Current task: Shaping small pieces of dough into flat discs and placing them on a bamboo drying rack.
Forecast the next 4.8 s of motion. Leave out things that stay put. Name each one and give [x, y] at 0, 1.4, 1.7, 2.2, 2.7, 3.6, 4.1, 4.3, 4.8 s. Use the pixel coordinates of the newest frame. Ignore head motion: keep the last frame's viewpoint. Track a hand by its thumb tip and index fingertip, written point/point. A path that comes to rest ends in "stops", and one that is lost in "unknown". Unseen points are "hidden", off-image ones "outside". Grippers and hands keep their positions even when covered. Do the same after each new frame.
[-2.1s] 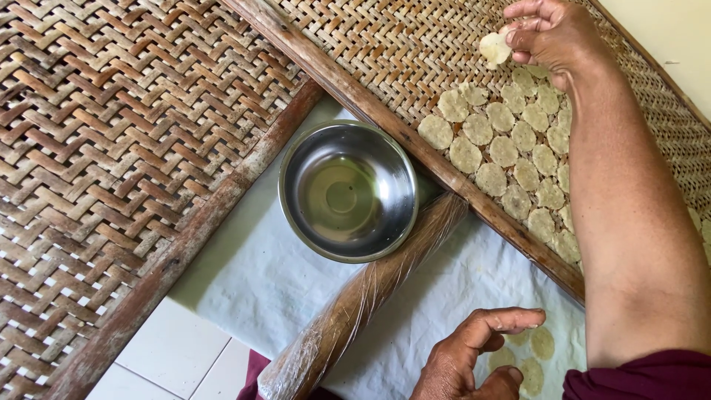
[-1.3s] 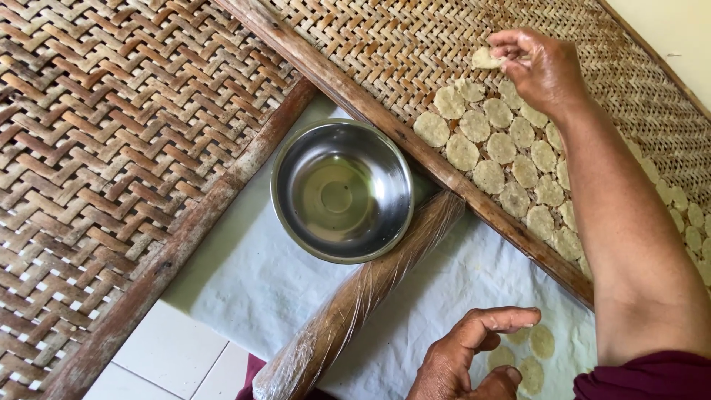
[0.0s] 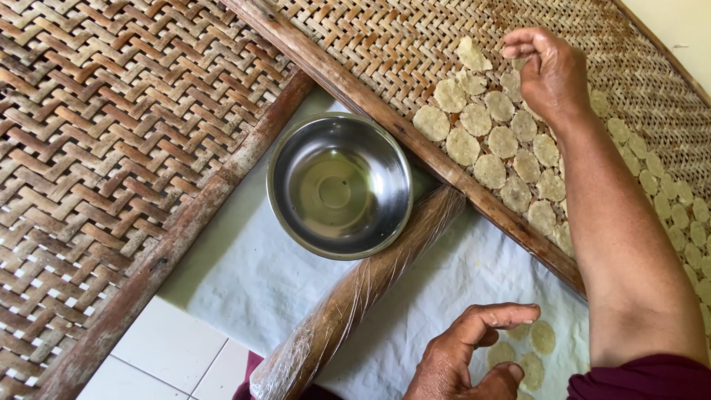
flat dough disc: [472, 53] [472, 53] [472, 53] [473, 54] [573, 100] hidden hidden hidden hidden
flat dough disc: [472, 82] [472, 85] [486, 79] [529, 84] [590, 92] hidden hidden hidden hidden
left hand: [513, 373]/[530, 319] [511, 371]/[530, 320] [509, 373]/[530, 322] [511, 365]/[528, 316] [497, 333]/[506, 283] [499, 327]/[506, 271] stops
right hand: [533, 55]/[509, 44] [482, 88]/[463, 72] [498, 85]/[498, 79] [473, 58]/[479, 32] [610, 107]/[588, 74] outside/[648, 395] outside outside outside

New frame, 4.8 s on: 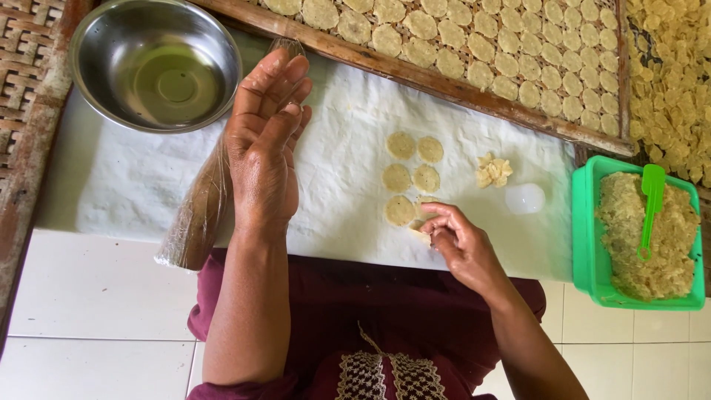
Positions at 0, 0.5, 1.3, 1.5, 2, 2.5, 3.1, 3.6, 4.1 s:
flat dough disc: [420, 232] [443, 233] outside outside outside outside outside outside hidden
left hand: [295, 111]/[279, 57] [307, 117]/[294, 67] [311, 122]/[313, 75] [306, 118]/[307, 69] [312, 121]/[314, 70] [316, 120]/[315, 71] [318, 125]/[320, 74] [321, 126]/[319, 73] [295, 124]/[282, 62]
right hand: [436, 235]/[426, 207] [466, 219]/[453, 192] outside outside outside outside outside outside outside

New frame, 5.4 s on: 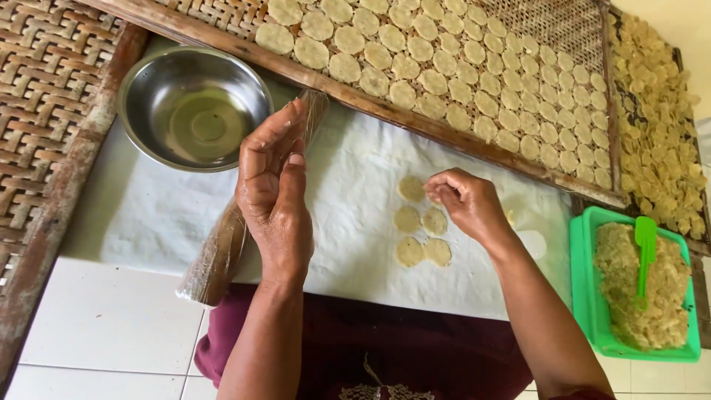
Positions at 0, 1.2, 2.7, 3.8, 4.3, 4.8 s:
flat dough disc: [410, 251] [403, 248] [428, 233] outside outside outside
left hand: [295, 159]/[287, 115] [308, 163]/[304, 115] [319, 162]/[318, 118] [322, 165]/[333, 119] stops
right hand: [437, 187]/[428, 185] [406, 260]/[398, 238] [443, 229]/[431, 208] outside outside outside

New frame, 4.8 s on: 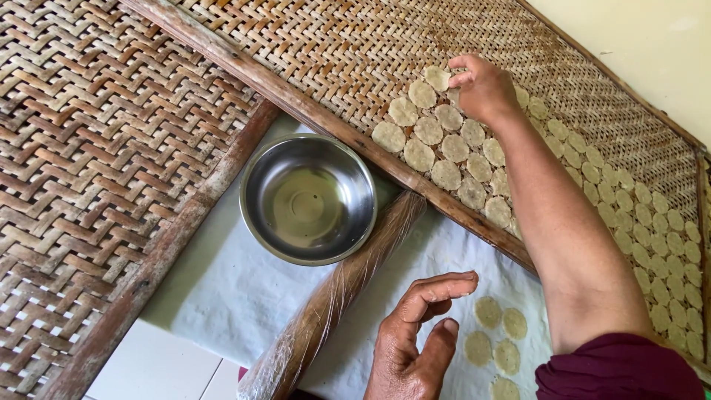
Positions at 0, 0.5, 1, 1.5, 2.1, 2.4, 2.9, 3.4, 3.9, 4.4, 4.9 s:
flat dough disc: [514, 323] [514, 323] [514, 323] [514, 323] [514, 323] [518, 321] [520, 315] [549, 296] [471, 61] [445, 55] [448, 56]
left hand: [446, 330]/[471, 288] [443, 313]/[457, 274] [448, 312]/[455, 272] [453, 313]/[458, 272] [452, 309]/[457, 270] [450, 309]/[457, 268] [452, 312]/[459, 271] [451, 311]/[461, 271] [430, 308]/[446, 276] [418, 322]/[449, 287] [423, 325]/[454, 289]
right hand: [471, 97]/[451, 68] [487, 101]/[475, 81] [531, 381]/[535, 364] outside/[542, 393] [525, 339]/[532, 327] [512, 331]/[522, 315] [548, 322]/[537, 302] [584, 289]/[572, 271] [498, 48]/[494, 37] [467, 47]/[467, 35] [471, 60]/[469, 39]

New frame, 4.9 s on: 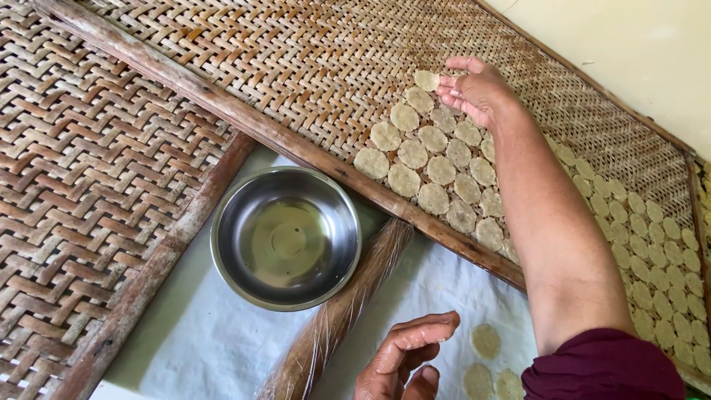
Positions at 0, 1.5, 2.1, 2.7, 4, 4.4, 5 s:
flat dough disc: [485, 341] [485, 341] [491, 338] [491, 337] [541, 205] [472, 71] [437, 52]
left hand: [415, 379]/[445, 339] [431, 349]/[432, 305] [432, 350]/[435, 306] [432, 350]/[433, 305] [441, 354]/[452, 305] [417, 346]/[410, 305] [367, 338]/[381, 313]
right hand: [450, 84]/[447, 63] [496, 343]/[497, 331] [503, 343]/[498, 322] [502, 347]/[493, 319] [573, 202]/[556, 177] [492, 57]/[486, 51] [459, 46]/[457, 37]

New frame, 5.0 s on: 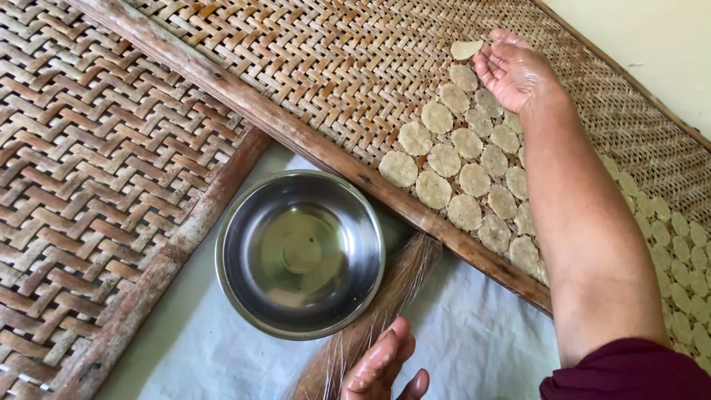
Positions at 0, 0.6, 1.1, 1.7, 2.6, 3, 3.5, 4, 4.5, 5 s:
left hand: [368, 386]/[385, 354] [395, 393]/[398, 367] [405, 398]/[405, 372] outside/[394, 334] outside/[452, 355] outside/[455, 354] outside/[458, 355] outside/[458, 357] stops
right hand: [494, 43]/[492, 32] [492, 58]/[490, 40] [502, 76]/[484, 45] [555, 239]/[551, 206] outside outside outside outside outside outside

